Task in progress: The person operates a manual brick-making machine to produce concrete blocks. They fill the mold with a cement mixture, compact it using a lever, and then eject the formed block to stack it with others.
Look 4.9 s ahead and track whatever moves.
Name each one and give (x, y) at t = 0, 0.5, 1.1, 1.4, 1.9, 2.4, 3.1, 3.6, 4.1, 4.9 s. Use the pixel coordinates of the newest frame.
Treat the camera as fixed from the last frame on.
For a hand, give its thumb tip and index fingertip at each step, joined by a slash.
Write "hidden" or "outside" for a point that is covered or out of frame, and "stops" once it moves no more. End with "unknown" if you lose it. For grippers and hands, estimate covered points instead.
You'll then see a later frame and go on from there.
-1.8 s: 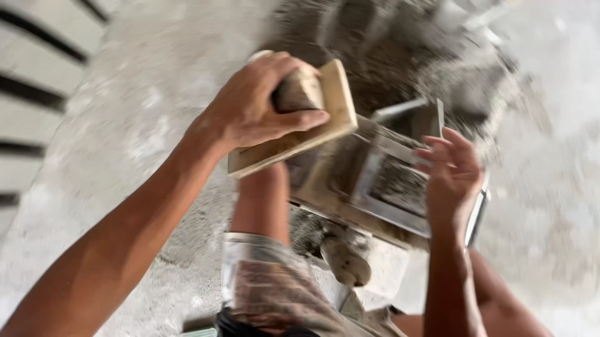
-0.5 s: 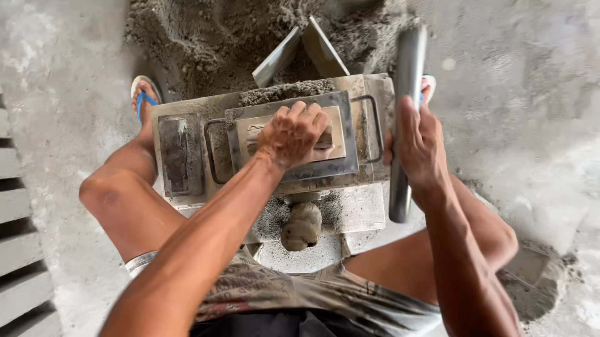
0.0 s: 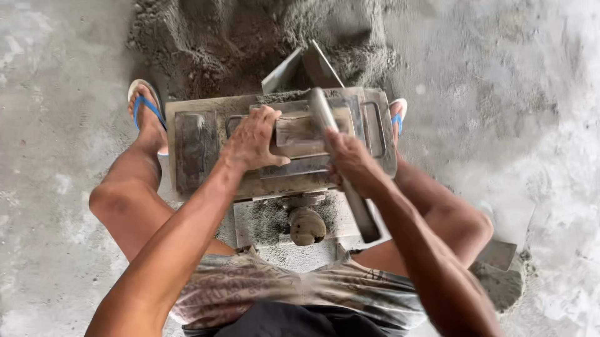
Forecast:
wooden tamper block with handle: (305, 134) (304, 132) (305, 125) (301, 135) (305, 132) (285, 133) (53, 186) (132, 298) hidden hidden
steel pipe: (344, 164) (349, 168) (380, 95) (341, 168) (368, 184) (350, 128) (376, 145) stops
left hand: (287, 166)/(281, 117) (292, 164)/(282, 115) (291, 167)/(280, 119) (288, 169)/(278, 120) (305, 166)/(288, 117) (305, 151)/(283, 126) (99, 189)/(59, 167) (134, 270)/(116, 264) (268, 108)/(253, 72) (413, 114)/(403, 85)
right hand: (335, 127)/(332, 153) (340, 125)/(334, 154) (379, 96)/(359, 126) (335, 131)/(324, 157) (366, 152)/(355, 179) (374, 134)/(374, 141) (82, 166)/(79, 166) (106, 244)/(118, 239) (325, 129)/(301, 107) (495, 116)/(510, 99)

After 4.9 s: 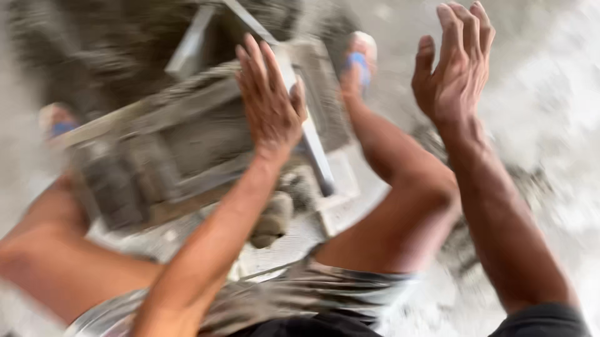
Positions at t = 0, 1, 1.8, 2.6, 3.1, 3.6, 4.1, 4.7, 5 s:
flat metal scraper plate: hidden (420, 211) (512, 122) (301, 71) (169, 167) (233, 127) (245, 66) (272, 124) (176, 147)
left hand: (305, 91)/(275, 57) (554, 175)/(514, 174) (428, 86)/(422, 75) (123, 159)/(117, 128) (57, 183)/(61, 149) (131, 155)/(124, 126) (122, 155)/(120, 125) (112, 160)/(111, 127) (29, 203)/(25, 162)
right hand: (419, 55)/(432, 24) (397, 207)/(397, 207) (511, 152)/(525, 154) (279, 117)/(291, 94) (162, 180)/(173, 131) (229, 130)/(247, 72) (247, 82)/(252, 67) (249, 141)/(268, 130) (171, 175)/(182, 156)

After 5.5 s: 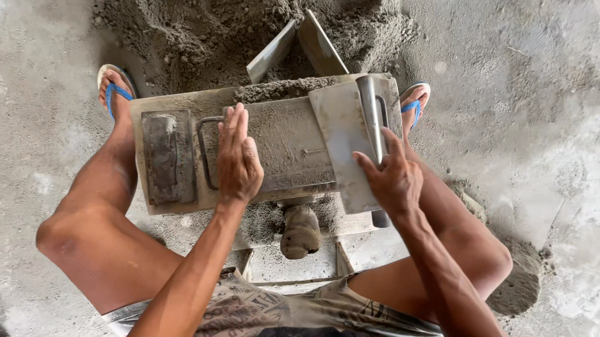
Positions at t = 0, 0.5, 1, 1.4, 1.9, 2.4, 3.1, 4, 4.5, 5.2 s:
steel pipe: (375, 142) (375, 142) (375, 142) (375, 142) (375, 142) (375, 142) (375, 142) (375, 142) (375, 142) (405, 152)
flat metal scraper plate: (347, 147) (368, 107) (375, 125) (481, 147) (470, 181) (379, 130) (593, 262) hidden hidden (557, 229)
dark metal press lid with handle: (169, 157) (169, 157) (169, 157) (169, 157) (169, 157) (169, 157) (169, 157) (169, 157) (188, 151) (330, 136)
left hand: (249, 145)/(247, 117) (317, 158)/(309, 155) (190, 94)/(199, 89) (347, 127)/(353, 92) (389, 149)/(387, 110) (330, 109)/(364, 72) outside (313, 137)/(318, 126) (204, 145)/(174, 155) (364, 164)/(342, 132)
right hand: (357, 161)/(383, 136) (385, 126)/(396, 117) (387, 140)/(398, 134) (458, 164)/(472, 154) (450, 200)/(452, 186) (386, 162)/(383, 145) (555, 281)/(587, 271) (364, 149)/(351, 129) (307, 161)/(293, 132) (426, 154)/(413, 159)

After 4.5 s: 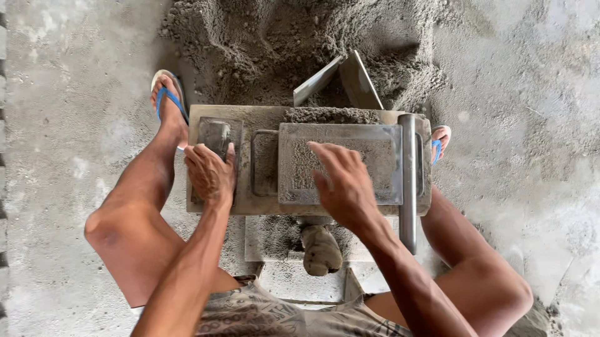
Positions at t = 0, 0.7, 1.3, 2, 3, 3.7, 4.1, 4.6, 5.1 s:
steel pipe: (408, 183) (409, 185) (419, 186) (419, 201) (367, 207) (373, 199) (361, 201) stops
dark metal press lid with handle: (216, 154) (354, 159) (358, 162) (351, 161) (339, 165) (335, 166) (330, 166) (332, 164) (336, 159)
left hand: (233, 151)/(205, 155) (374, 188)/(358, 158) (376, 185)/(363, 156) (376, 182)/(373, 147) (326, 200)/(318, 144) (327, 203)/(318, 147) (322, 200)/(315, 147) (321, 199)/(315, 147) (330, 196)/(317, 145)
right hand: (327, 176)/(318, 151) (429, 189)/(416, 192) (440, 190)/(435, 184) (440, 195)/(435, 184) (366, 182)/(364, 195) (361, 174)/(357, 198) (353, 177)/(348, 198) (353, 186)/(352, 205) (353, 193)/(353, 211)

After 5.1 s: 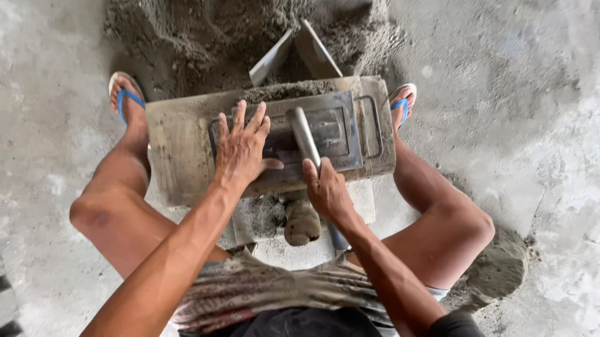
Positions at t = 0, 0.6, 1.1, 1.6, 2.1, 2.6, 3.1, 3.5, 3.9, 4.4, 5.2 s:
steel pipe: (319, 176) (388, 130) (377, 132) stops
dark metal press lid with handle: (292, 139) (299, 144) (298, 139) (300, 185) (318, 247) (320, 252) (320, 252) (326, 247) (288, 209) (154, 159) (180, 152)
steel brick mold with side handles: (295, 139) (300, 150) (298, 138) (301, 184) (317, 244) (313, 223) (295, 216) stops
left hand: (287, 175)/(267, 128) (220, 122)/(224, 134) (215, 124)/(224, 137) (257, 123)/(245, 138) (233, 230)/(243, 243) (253, 224)/(257, 231) (281, 228)/(278, 235) (341, 272)/(331, 242) (295, 232)/(276, 206) (157, 145)/(129, 150) (224, 209)/(238, 215)
right hand: (304, 169)/(311, 185) (381, 127)/(389, 138) (377, 108)/(370, 100) (369, 204)/(339, 205) (389, 212)/(373, 223) (369, 213)/(374, 218) (387, 245)/(380, 226) (373, 270)/(374, 242) (326, 228)/(312, 204) (202, 163)/(185, 145) (382, 205)/(369, 191)

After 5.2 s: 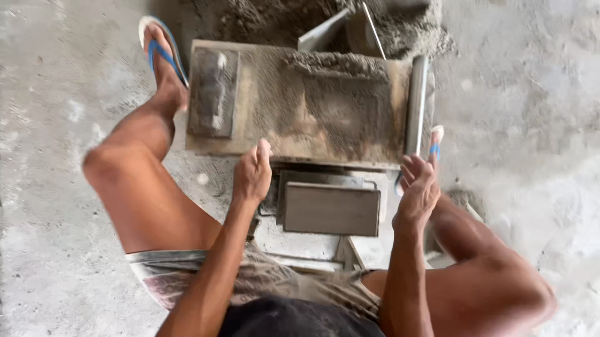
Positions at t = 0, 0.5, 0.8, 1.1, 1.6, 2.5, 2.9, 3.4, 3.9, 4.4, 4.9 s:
fresh concrete block: (332, 209) (344, 210) (226, 177) outside hidden hidden hidden outside outside outside outside
left hand: (262, 145)/(269, 161) (283, 177)/(298, 188) (65, 202)/(137, 183) unknown
right hand: (425, 173)/(411, 161) (387, 202)/(373, 202) (291, 115)/(279, 136) unknown

